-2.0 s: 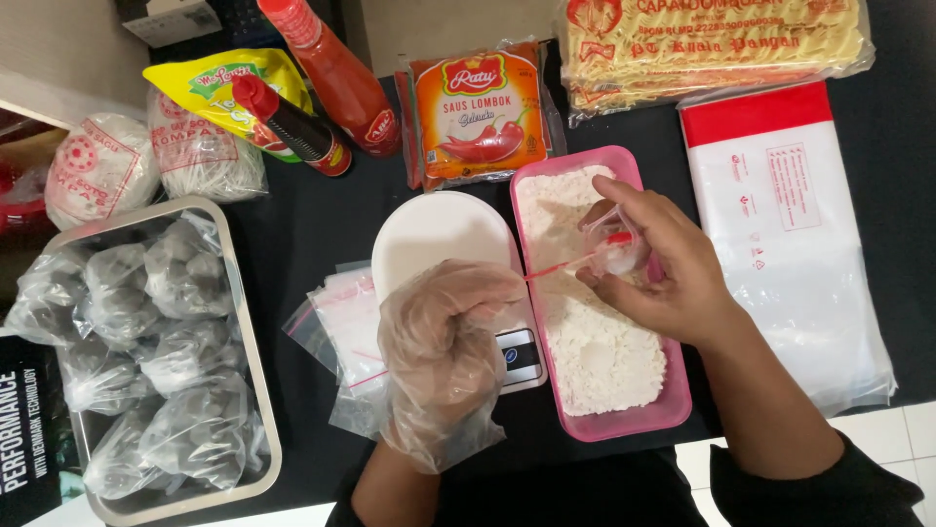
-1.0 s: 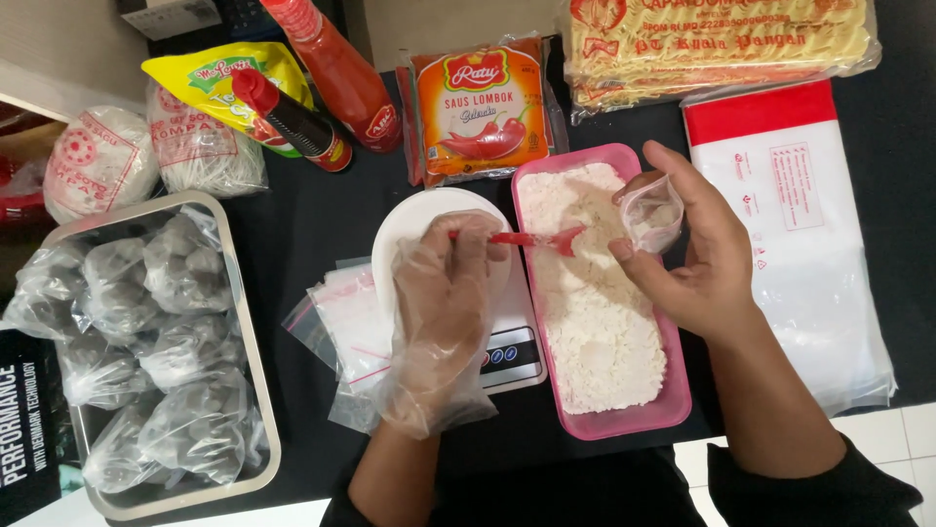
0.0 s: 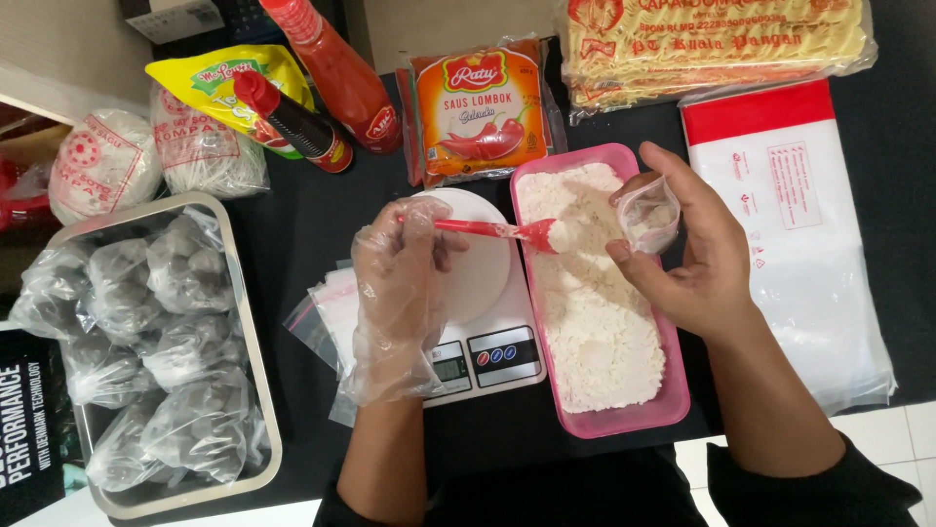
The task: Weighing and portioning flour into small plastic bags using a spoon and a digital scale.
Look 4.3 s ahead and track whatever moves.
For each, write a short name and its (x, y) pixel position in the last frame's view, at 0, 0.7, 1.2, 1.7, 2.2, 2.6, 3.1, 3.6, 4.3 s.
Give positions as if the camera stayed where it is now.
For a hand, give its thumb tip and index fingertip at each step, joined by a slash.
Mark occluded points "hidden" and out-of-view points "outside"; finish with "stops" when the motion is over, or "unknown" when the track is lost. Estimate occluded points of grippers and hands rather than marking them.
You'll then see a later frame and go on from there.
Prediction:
red plastic spoon: (483, 228) (499, 244) (540, 269) (496, 256) (503, 232) (489, 236) (507, 228) (489, 229) (485, 240)
small clear zip bag with flour: (649, 218) (624, 241) (617, 241) (630, 228) (653, 219) (632, 218) (633, 217) (644, 213) (654, 212)
left hand: (420, 204)/(445, 209) (399, 236)/(431, 243) (472, 299)/(498, 293) (358, 284)/(407, 281) (444, 217)/(472, 231) (427, 232)/(456, 257) (484, 222)/(494, 215) (438, 220)/(472, 229) (426, 223)/(450, 224)
right hand: (613, 241)/(647, 149) (591, 264)/(607, 178) (585, 265)/(603, 179) (605, 255)/(623, 172) (631, 251)/(647, 145) (614, 253)/(636, 146) (612, 248)/(640, 162) (615, 241)/(650, 151) (623, 235)/(657, 148)

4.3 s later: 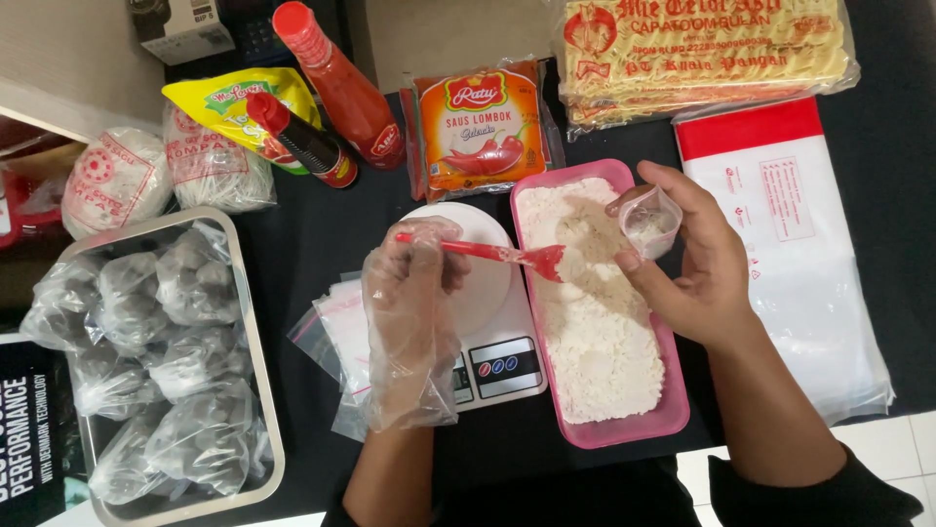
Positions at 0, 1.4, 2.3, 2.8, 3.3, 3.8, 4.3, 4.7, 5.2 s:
red plastic spoon: (487, 252) (487, 248) (508, 257) (540, 275) (447, 235) (489, 241) (508, 253) (512, 252) (489, 243)
small clear zip bag with flour: (649, 224) (640, 227) (611, 249) (609, 251) (702, 232) (705, 240) (677, 225) (648, 229) (643, 234)
left hand: (430, 235)/(452, 236) (432, 231)/(457, 237) (435, 266)/(469, 270) (475, 312)/(492, 313) (362, 277)/(381, 263) (428, 249)/(455, 248) (472, 235)/(497, 238) (468, 231)/(492, 242) (425, 223)/(454, 234)
right hand: (620, 247)/(651, 163) (612, 256)/(641, 169) (585, 278)/(594, 197) (583, 278)/(590, 200) (673, 252)/(723, 174) (671, 264)/(720, 179) (646, 251)/(679, 157) (624, 256)/(658, 157) (617, 259)/(648, 172)

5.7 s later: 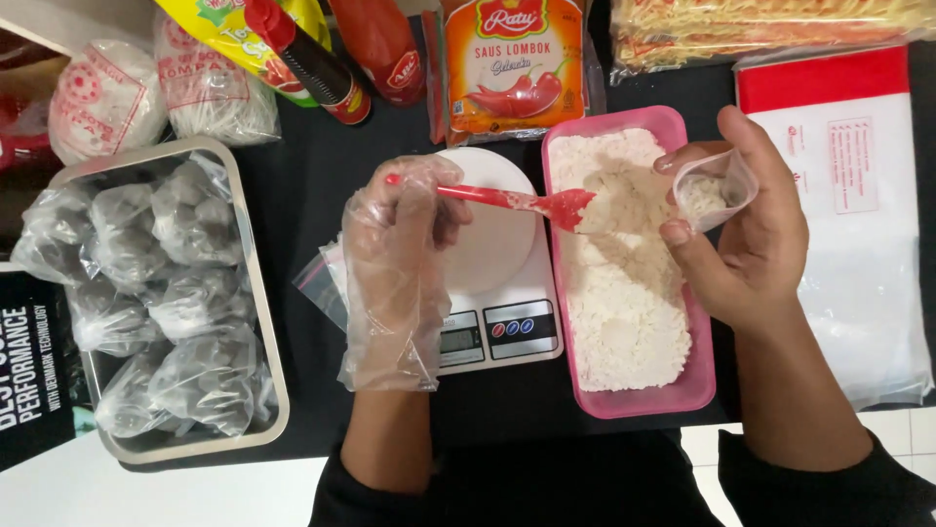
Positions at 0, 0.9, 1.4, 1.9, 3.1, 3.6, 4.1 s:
red plastic spoon: (494, 196) (501, 198) (489, 198) (566, 220) (520, 196) (543, 209) (516, 199)
small clear zip bag with flour: (712, 190) (696, 192) (654, 205) (656, 214) (743, 205) (730, 187) (704, 189)
left hand: (422, 168)/(455, 183) (428, 175)/(458, 180) (392, 183)/(426, 188) (490, 238)/(522, 236) (466, 196)/(489, 199) (515, 195)/(532, 197) (454, 169)/(482, 178)
right hand: (670, 218)/(731, 116) (655, 219)/(713, 113) (626, 240)/(649, 138) (618, 244)/(647, 141) (699, 238)/(758, 130) (689, 217)/(740, 114) (657, 224)/(715, 116)

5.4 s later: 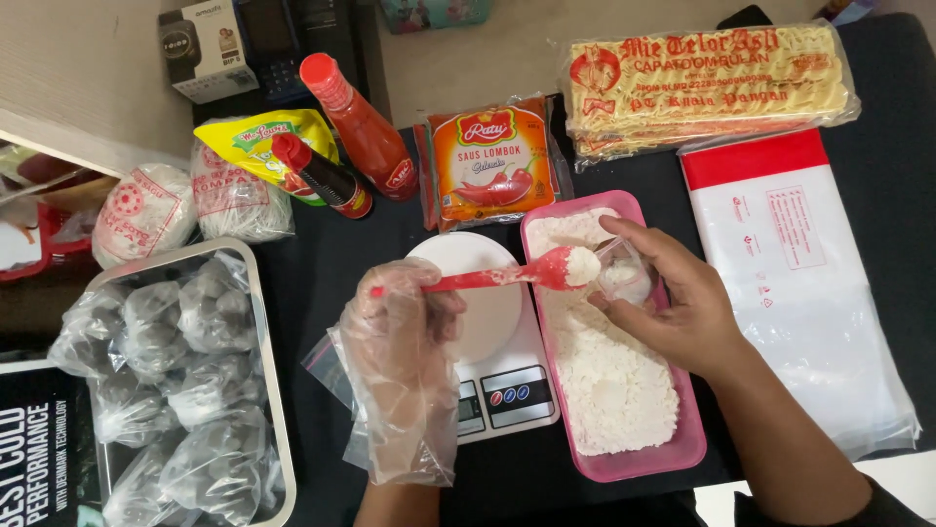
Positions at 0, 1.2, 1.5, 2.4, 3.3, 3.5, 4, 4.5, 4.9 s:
red plastic spoon: (484, 278) (544, 300) (484, 274) (513, 279) (501, 273) (504, 273) (504, 275) (496, 273) (495, 275)
small clear zip bag with flour: (622, 275) (619, 273) (628, 266) (647, 254) (693, 257) (685, 251) (661, 247) (661, 243) (653, 257)
left hand: (404, 275)/(433, 282) (474, 325)/(502, 329) (400, 309)/(430, 293) (480, 279)/(495, 276) (453, 266)/(473, 268) (464, 270)/(482, 270) (452, 255)/(475, 264) (441, 254)/(464, 259) (439, 254)/(462, 261)
right hand: (595, 302)/(606, 222) (592, 301)/(605, 220) (606, 291)/(619, 206) (619, 283)/(644, 195) (673, 276)/(710, 187) (656, 276)/(684, 191) (631, 271)/(659, 188) (633, 269)/(658, 180) (627, 282)/(646, 197)

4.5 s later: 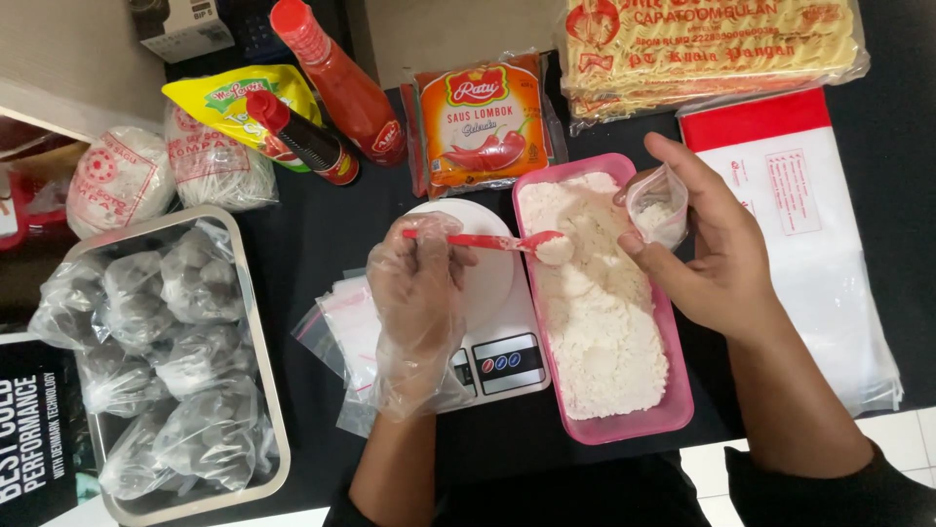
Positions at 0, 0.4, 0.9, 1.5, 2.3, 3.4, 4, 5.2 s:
red plastic spoon: (487, 242) (487, 243) (488, 244) (503, 259) (476, 247) (494, 251) (479, 250) (552, 301)
small clear zip bag with flour: (657, 208) (648, 223) (649, 223) (622, 247) (635, 235) (640, 230) (631, 237) (620, 251)
left hand: (430, 222)/(454, 227) (429, 222)/(453, 229) (429, 220)/(450, 230) (417, 254)/(448, 267) (393, 272)/(435, 268) (432, 230)/(464, 238) (401, 228)/(437, 239) (498, 355)/(491, 327)
right hand: (627, 236)/(656, 141) (621, 249)/(643, 161) (620, 248)/(644, 160) (599, 273)/(608, 190) (611, 258)/(633, 174) (619, 258)/(651, 165) (612, 264)/(636, 176) (598, 275)/(612, 191)

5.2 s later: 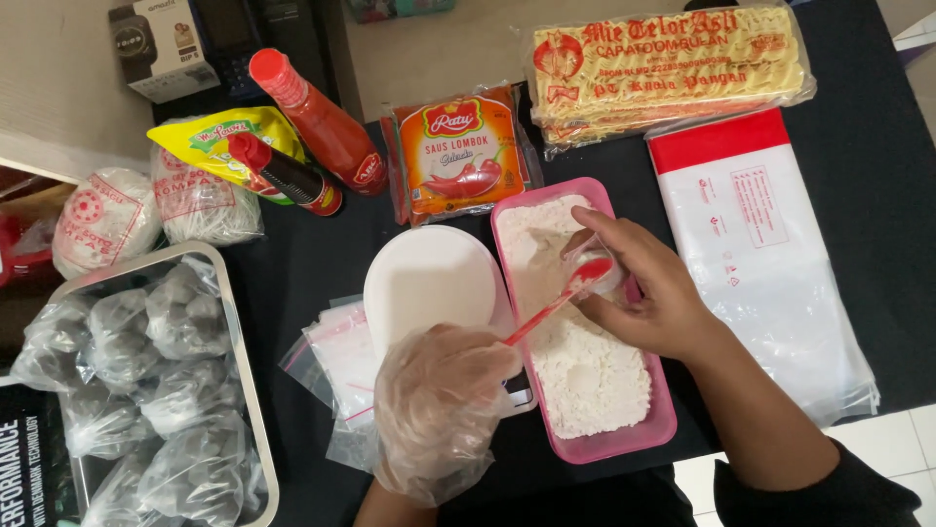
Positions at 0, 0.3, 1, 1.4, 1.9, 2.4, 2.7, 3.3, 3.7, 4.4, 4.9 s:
red plastic spoon: (535, 321) (473, 291) (489, 276) (474, 273) (474, 276) (473, 276) (472, 275) (470, 275) (461, 272) (479, 271) (521, 289)
small clear zip bag with flour: (594, 271) (601, 260) (606, 259) (602, 254) (605, 253) (605, 254) (604, 253) (603, 254) (601, 255) (592, 265) (597, 266)
left hand: (485, 376)/(477, 349) (411, 398)/(418, 319) (445, 257)/(469, 264) (417, 253)/(443, 257) (412, 254)/(442, 260) (412, 253)/(437, 259) (411, 252)/(439, 259) (411, 254)/(437, 258) (395, 250)/(423, 258) (390, 275)/(426, 280) (456, 315)/(488, 320)
right hand: (575, 295)/(581, 214) (577, 284)/(590, 205) (585, 286)/(591, 193) (581, 285)/(591, 196) (582, 281)/(595, 196) (582, 282)/(592, 198) (582, 281)/(591, 198) (582, 283)/(591, 200) (582, 284)/(589, 202) (577, 292)/(582, 211) (573, 289)/(580, 207)

